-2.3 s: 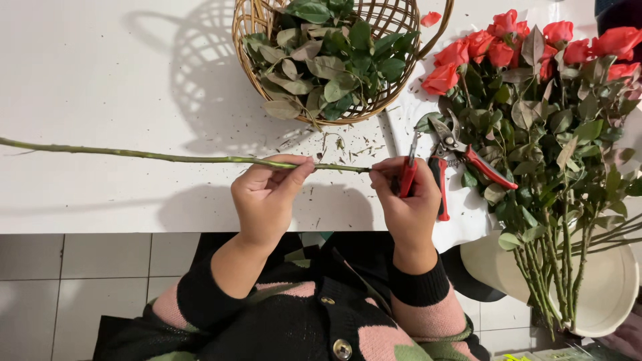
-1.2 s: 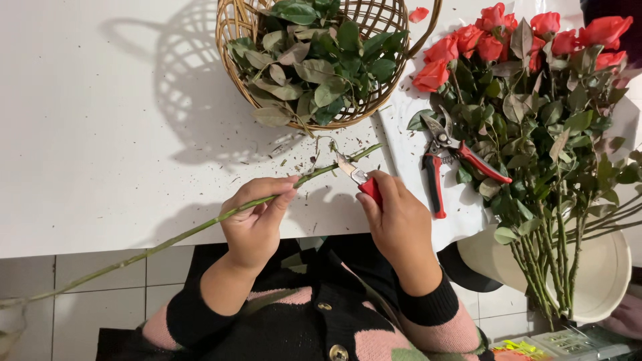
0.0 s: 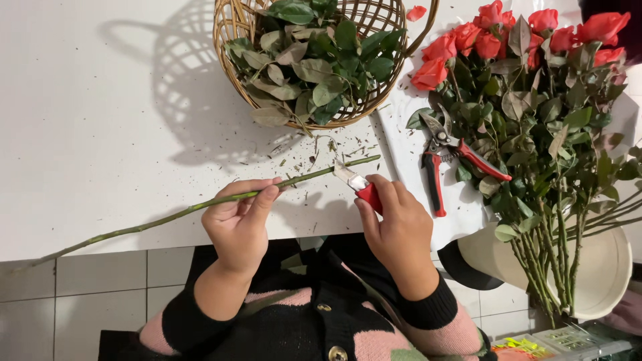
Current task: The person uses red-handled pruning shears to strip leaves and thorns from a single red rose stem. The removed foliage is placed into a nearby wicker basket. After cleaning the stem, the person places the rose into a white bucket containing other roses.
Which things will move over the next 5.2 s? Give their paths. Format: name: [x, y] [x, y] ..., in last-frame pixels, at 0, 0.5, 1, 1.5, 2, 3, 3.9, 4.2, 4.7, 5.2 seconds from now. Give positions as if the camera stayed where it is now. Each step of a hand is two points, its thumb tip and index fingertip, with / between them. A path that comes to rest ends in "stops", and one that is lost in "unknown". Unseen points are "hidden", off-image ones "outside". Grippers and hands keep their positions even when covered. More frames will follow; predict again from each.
long-stemmed red rose: [155, 223] [152, 213] [166, 216] [186, 219] [196, 228] [189, 242] [158, 149] [175, 102] [235, 96] [289, 138]
red-handled thorn stripper knife: [368, 195] [382, 199] [369, 198] [393, 197] [364, 204] [362, 202] [398, 209] [400, 215] [433, 233] [464, 268]
left hand: [274, 187]/[270, 185] [267, 181]/[261, 179] [290, 184]/[284, 183] [305, 180]/[300, 176] [319, 178]/[322, 185] [320, 186]/[324, 195] [326, 186]/[319, 173] [327, 178]/[324, 168] [236, 140]/[229, 108] [201, 100]/[205, 90]
right hand: [356, 198]/[370, 177] [371, 203]/[379, 179] [357, 199]/[372, 180] [387, 198]/[391, 180] [357, 206]/[360, 188] [355, 206]/[365, 189] [371, 200]/[385, 195] [375, 208]/[383, 207] [402, 227]/[409, 230] [439, 266]/[445, 264]

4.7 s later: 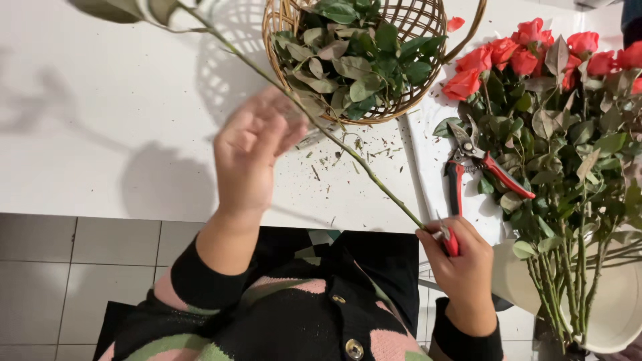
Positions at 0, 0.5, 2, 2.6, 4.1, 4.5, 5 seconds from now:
long-stemmed red rose: [276, 85] [324, 130] [404, 211] [406, 215] [382, 216] [386, 215] [366, 206]
red-handled thorn stripper knife: [450, 242] [477, 282] hidden [446, 158] stops
red rose petal: hidden hidden hidden [466, 78] [381, 111] stops
red rose petal: hidden hidden hidden hidden [376, 149] [442, 98] [419, 95]
left hand: [282, 122]/[279, 91] [253, 81]/[255, 74] [380, 182]/[383, 183] [374, 174]/[380, 171] [368, 175]/[374, 165] [357, 173]/[364, 170] [370, 184]/[376, 166]
right hand: [422, 230]/[428, 234] [453, 275]/[459, 273] [366, 168]/[351, 166] [467, 82]/[477, 59] [379, 152]/[383, 153] [428, 117]/[452, 73] [362, 179]/[363, 173]

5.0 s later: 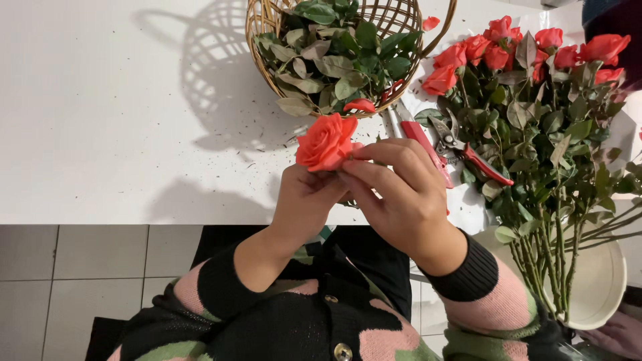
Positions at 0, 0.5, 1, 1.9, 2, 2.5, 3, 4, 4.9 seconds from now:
long-stemmed red rose: [351, 196] [361, 200] [367, 182] [213, 190] [215, 176] [178, 151] [176, 150] [175, 174] [171, 177]
red and black pruning shears: [458, 155] [458, 155] [458, 155] [458, 155] [458, 155] [464, 154] [528, 151] [388, 126] [485, 147]
left hand: [355, 175]/[359, 158] [355, 177]/[360, 170] [300, 155]/[312, 148] [263, 185]/[271, 185] [204, 177]/[212, 169] [137, 160]/[146, 153] [121, 161]/[134, 155] [147, 182]/[157, 176] [157, 176]/[174, 174]
right hand: [345, 168]/[346, 162] [354, 168]/[361, 162] [377, 225]/[395, 161] [350, 197]/[362, 170] [449, 165]/[473, 140] [434, 205]/[473, 148] [507, 189]/[541, 139] [377, 162]/[369, 111] [458, 161]/[492, 122]

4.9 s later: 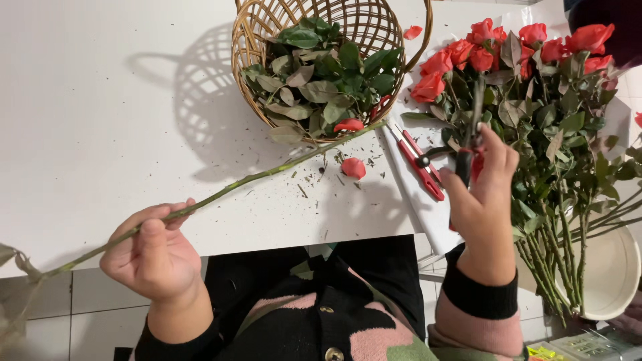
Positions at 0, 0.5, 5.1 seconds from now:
long-stemmed red rose: [166, 218] [241, 195] hidden
left hand: [152, 219]/[168, 213] [317, 192]/[332, 188] [220, 318]/[242, 294]
right hand: [447, 171]/[475, 130] [540, 167]/[540, 148] [593, 239]/[584, 238]

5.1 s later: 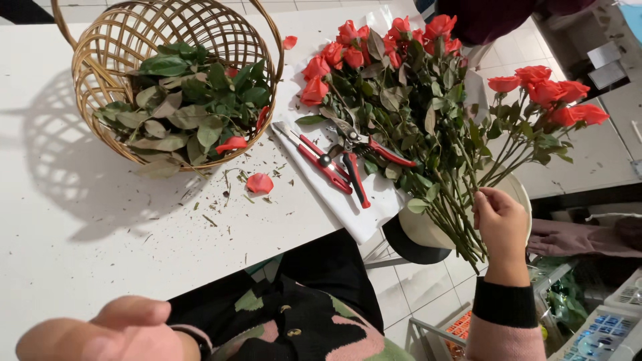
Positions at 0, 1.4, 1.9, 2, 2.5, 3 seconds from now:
leafy red rose: [463, 150] [429, 108] [423, 104] [422, 105] [433, 90] [443, 92]
left hand: outside [69, 352]/[86, 324] [64, 338]/[76, 317] [62, 339]/[75, 316] [42, 327]/[46, 304] [14, 348]/[18, 326]
right hand: [479, 194]/[473, 195] [449, 175]/[435, 182] [462, 165]/[466, 161] [460, 161]/[463, 159] [459, 158]/[459, 154] [450, 152]/[450, 149]

